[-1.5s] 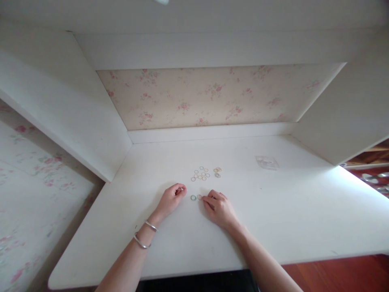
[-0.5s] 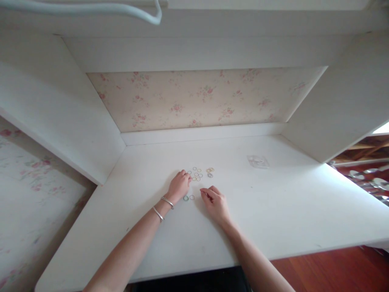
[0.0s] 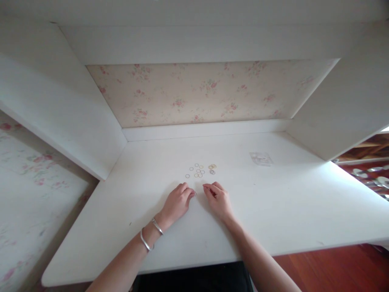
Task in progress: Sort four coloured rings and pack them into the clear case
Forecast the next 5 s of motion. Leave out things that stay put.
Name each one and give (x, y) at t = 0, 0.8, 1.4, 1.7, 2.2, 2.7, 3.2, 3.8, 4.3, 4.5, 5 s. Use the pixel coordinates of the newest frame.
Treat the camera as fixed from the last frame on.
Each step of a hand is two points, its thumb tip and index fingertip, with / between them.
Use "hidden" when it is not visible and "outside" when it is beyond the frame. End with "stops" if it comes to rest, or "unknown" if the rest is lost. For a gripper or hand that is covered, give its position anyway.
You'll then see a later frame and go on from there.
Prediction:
pink ring: (199, 170) (199, 170) (199, 170) (199, 170) (199, 170) (199, 170) (198, 169) (197, 167) (195, 193) stops
left hand: (193, 194)/(195, 195) (174, 179)/(175, 180) (175, 181)/(176, 182) (175, 182)/(177, 182) (176, 182)/(177, 182) (178, 183)/(179, 184) (200, 172)/(200, 173) (197, 169)/(199, 171) (194, 192)/(196, 194) (195, 193)/(196, 195) (175, 178)/(175, 179)
right hand: (206, 188)/(202, 188) (205, 185)/(201, 182) (202, 184)/(200, 186) (194, 193)/(192, 194) (194, 197)/(191, 195) (202, 189)/(199, 189) (211, 184)/(207, 185) (212, 183)/(207, 183) (211, 182)/(208, 182) (211, 182)/(208, 182) (216, 179)/(213, 179)

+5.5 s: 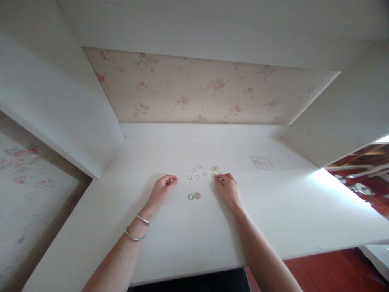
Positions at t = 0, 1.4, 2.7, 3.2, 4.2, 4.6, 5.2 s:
pink ring: (216, 175) (197, 195) (199, 195) (199, 195) hidden hidden hidden
pink ring: (215, 169) (215, 169) (218, 167) (217, 168) (198, 195) stops
left hand: (177, 179)/(177, 181) (179, 181)/(179, 182) (220, 168)/(218, 169) (217, 168)/(216, 170) (196, 194)/(197, 195) (197, 197)/(198, 198) (189, 188)/(190, 189)
right hand: (218, 178)/(216, 177) (201, 198)/(196, 197) (233, 177)/(229, 177) (233, 177)/(228, 177) (229, 178)/(225, 178) stops

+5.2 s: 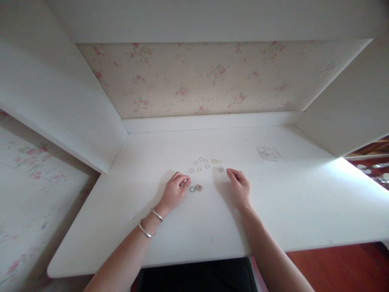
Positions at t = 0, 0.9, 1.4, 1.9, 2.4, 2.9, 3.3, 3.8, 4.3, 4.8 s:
yellow ring: (215, 161) (215, 161) (215, 161) (215, 161) (215, 161) (215, 161) (215, 161) (215, 161) (214, 162) (211, 171)
right hand: (229, 170)/(227, 171) (202, 191)/(199, 189) (202, 191)/(199, 190) (203, 188)/(199, 187) (198, 192)/(194, 188) (199, 192)/(196, 189) (201, 189)/(198, 188) (224, 173)/(222, 172) (215, 162)/(213, 163) (212, 172)/(210, 172)

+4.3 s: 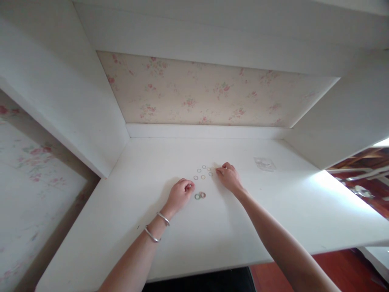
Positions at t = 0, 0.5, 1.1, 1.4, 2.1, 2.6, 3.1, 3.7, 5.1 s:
yellow ring: (217, 170) (216, 179) (210, 195) stops
yellow ring: (203, 177) (203, 177) (203, 177) (203, 177) (210, 190) (212, 194) stops
left hand: (193, 186)/(195, 187) (193, 185)/(194, 187) (195, 186)/(197, 187) (203, 179)/(204, 180) (212, 187)/(213, 190) (212, 190)/(212, 193) (190, 182)/(189, 183) (189, 184)/(190, 185) (192, 187)/(193, 189)
right hand: (218, 170)/(216, 171) (218, 180)/(215, 179) (220, 193)/(215, 193) (222, 191)/(217, 192) (223, 191)/(217, 191) (223, 191)/(217, 191) (213, 200)/(208, 192) (211, 197)/(208, 193) (223, 172)/(222, 174)

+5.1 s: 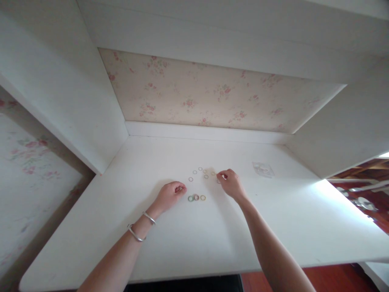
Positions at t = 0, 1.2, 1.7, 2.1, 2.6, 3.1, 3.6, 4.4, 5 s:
yellow ring: (215, 174) (201, 199) (201, 198) (201, 197) (202, 197) (202, 197) (202, 197) hidden hidden
yellow ring: (205, 171) (205, 171) (205, 171) (205, 171) (205, 171) (204, 170) (201, 192) (202, 196) (202, 196)
left hand: (185, 189)/(186, 190) (185, 189)/(185, 190) (185, 189)/(185, 190) (184, 189)/(185, 190) (198, 179)/(199, 181) (204, 173)/(203, 175) (202, 190)/(202, 191) (197, 181)/(197, 183) (180, 184)/(181, 184)
right hand: (218, 175)/(217, 177) (205, 202)/(200, 205) (204, 200)/(200, 201) (205, 199)/(199, 199) (216, 195)/(211, 195) (216, 195)/(211, 195) (216, 195)/(210, 195) (217, 195)/(211, 196) (215, 175)/(212, 175)

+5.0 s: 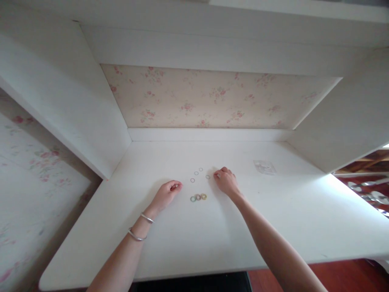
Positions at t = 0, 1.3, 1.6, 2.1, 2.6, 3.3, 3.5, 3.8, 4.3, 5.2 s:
yellow ring: (215, 174) (204, 196) stops
blue ring: (208, 177) (208, 177) (208, 177) (208, 180) (209, 196) stops
blue ring: (196, 173) (196, 173) (196, 173) (196, 173) (196, 173) (196, 173) (198, 174) (202, 181) (210, 195) (209, 196)
left hand: (182, 185)/(183, 186) (181, 186)/(182, 186) (181, 185)/(182, 186) (181, 185)/(182, 186) (181, 185)/(182, 186) (199, 175)/(199, 175) (199, 174)/(200, 176) (204, 180)/(205, 182) (214, 194)/(214, 197) (183, 183)/(183, 183)
right hand: (216, 175)/(214, 176) (212, 194)/(209, 195) (211, 183)/(208, 179) (210, 181)/(208, 183) (212, 198)/(209, 199) (227, 189)/(223, 189) (234, 186)/(229, 185) (234, 186)/(229, 184) (233, 186)/(229, 184) (224, 185)/(222, 183)

